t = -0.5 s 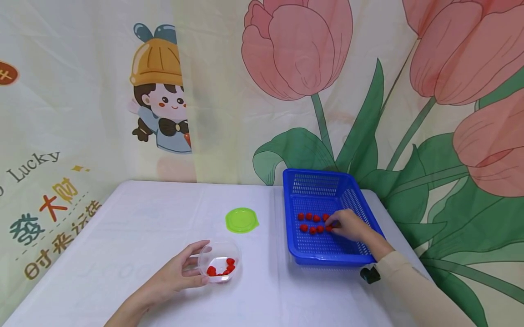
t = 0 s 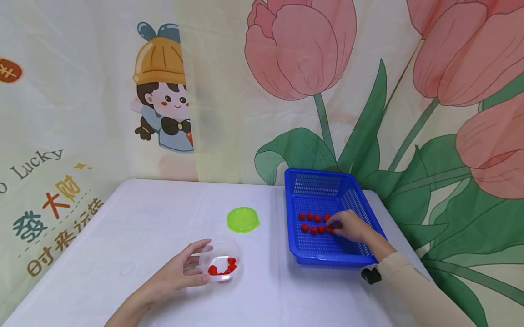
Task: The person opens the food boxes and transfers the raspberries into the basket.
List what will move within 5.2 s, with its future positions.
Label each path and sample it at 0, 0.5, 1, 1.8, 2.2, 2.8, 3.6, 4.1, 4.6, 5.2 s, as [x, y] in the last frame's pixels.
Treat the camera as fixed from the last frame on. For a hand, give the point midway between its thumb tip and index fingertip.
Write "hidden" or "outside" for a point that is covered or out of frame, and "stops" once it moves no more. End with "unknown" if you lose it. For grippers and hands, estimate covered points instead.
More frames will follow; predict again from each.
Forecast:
red raspberry: [213, 269] [213, 269] [213, 269] [213, 269] [213, 269] [213, 269] [213, 269] [213, 270] [214, 270] [221, 261]
right hand: [315, 226] [310, 220] [263, 225] [215, 246] [207, 253] [202, 262] [201, 268] [202, 268] [202, 269] [209, 258]

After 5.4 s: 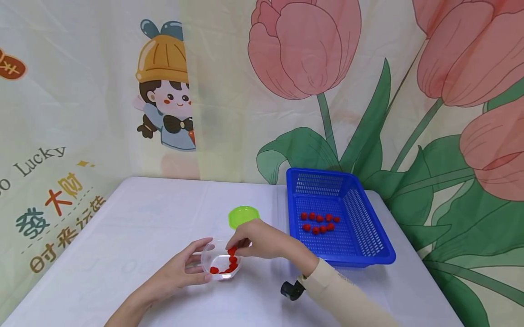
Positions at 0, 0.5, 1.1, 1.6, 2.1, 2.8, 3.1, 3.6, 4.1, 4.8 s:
red raspberry: [232, 252] [281, 227] [324, 219] [335, 222] [339, 223] stops
right hand: [220, 251] [267, 229] [311, 220] [321, 220] [324, 222] [323, 225] [323, 226] [325, 224] [306, 220] [254, 228]

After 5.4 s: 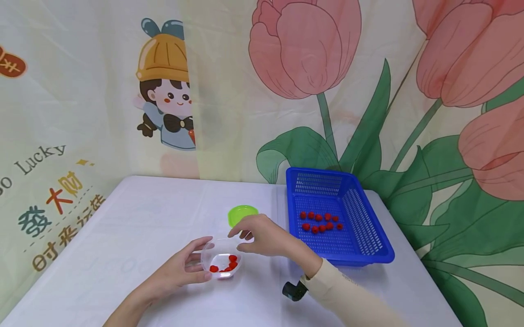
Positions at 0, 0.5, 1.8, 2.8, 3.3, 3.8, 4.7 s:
red raspberry: [214, 269] [214, 269] [213, 268] [214, 267] [224, 257] [257, 234] [305, 224]
right hand: [221, 241] [207, 252] [200, 266] [200, 267] [211, 256] [244, 236] [292, 223]

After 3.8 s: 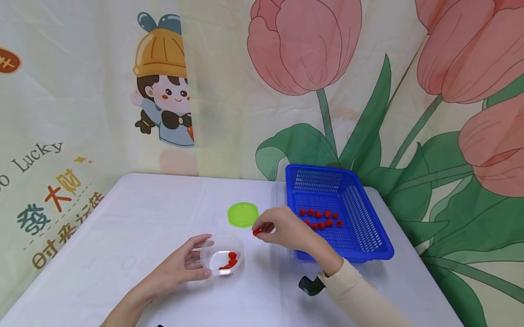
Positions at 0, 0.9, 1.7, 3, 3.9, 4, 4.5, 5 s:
red raspberry: [256, 232] [305, 222] [305, 227] [305, 235] stops
right hand: [243, 234] [291, 220] [291, 227] [289, 233] [289, 232] [289, 231] [286, 220] [254, 224]

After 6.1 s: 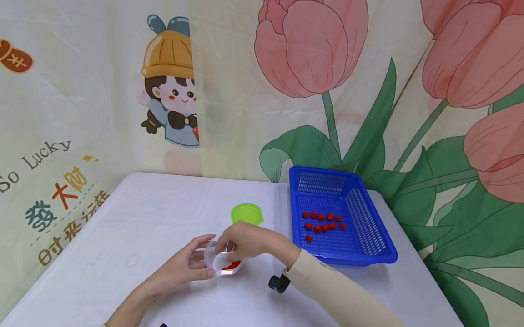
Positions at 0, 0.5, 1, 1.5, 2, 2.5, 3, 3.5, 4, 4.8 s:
red raspberry: [230, 267] hidden hidden hidden [223, 265] [224, 256] [250, 238] [297, 222] [311, 225] [318, 234]
right hand: [210, 255] [208, 264] [209, 266] [210, 267] [209, 266] [210, 256] [236, 239] [281, 223] [299, 224] [302, 231]

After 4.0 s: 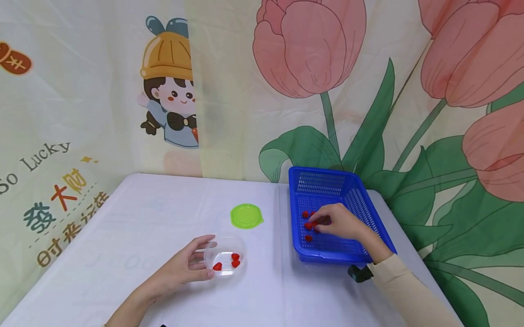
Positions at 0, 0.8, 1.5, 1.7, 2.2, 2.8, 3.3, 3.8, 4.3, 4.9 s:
red raspberry: [310, 225] [317, 234] [318, 237] stops
right hand: [298, 224] [302, 232] [302, 236] [302, 236] [302, 235] [300, 228] [283, 220] [251, 225] [227, 238] [217, 247]

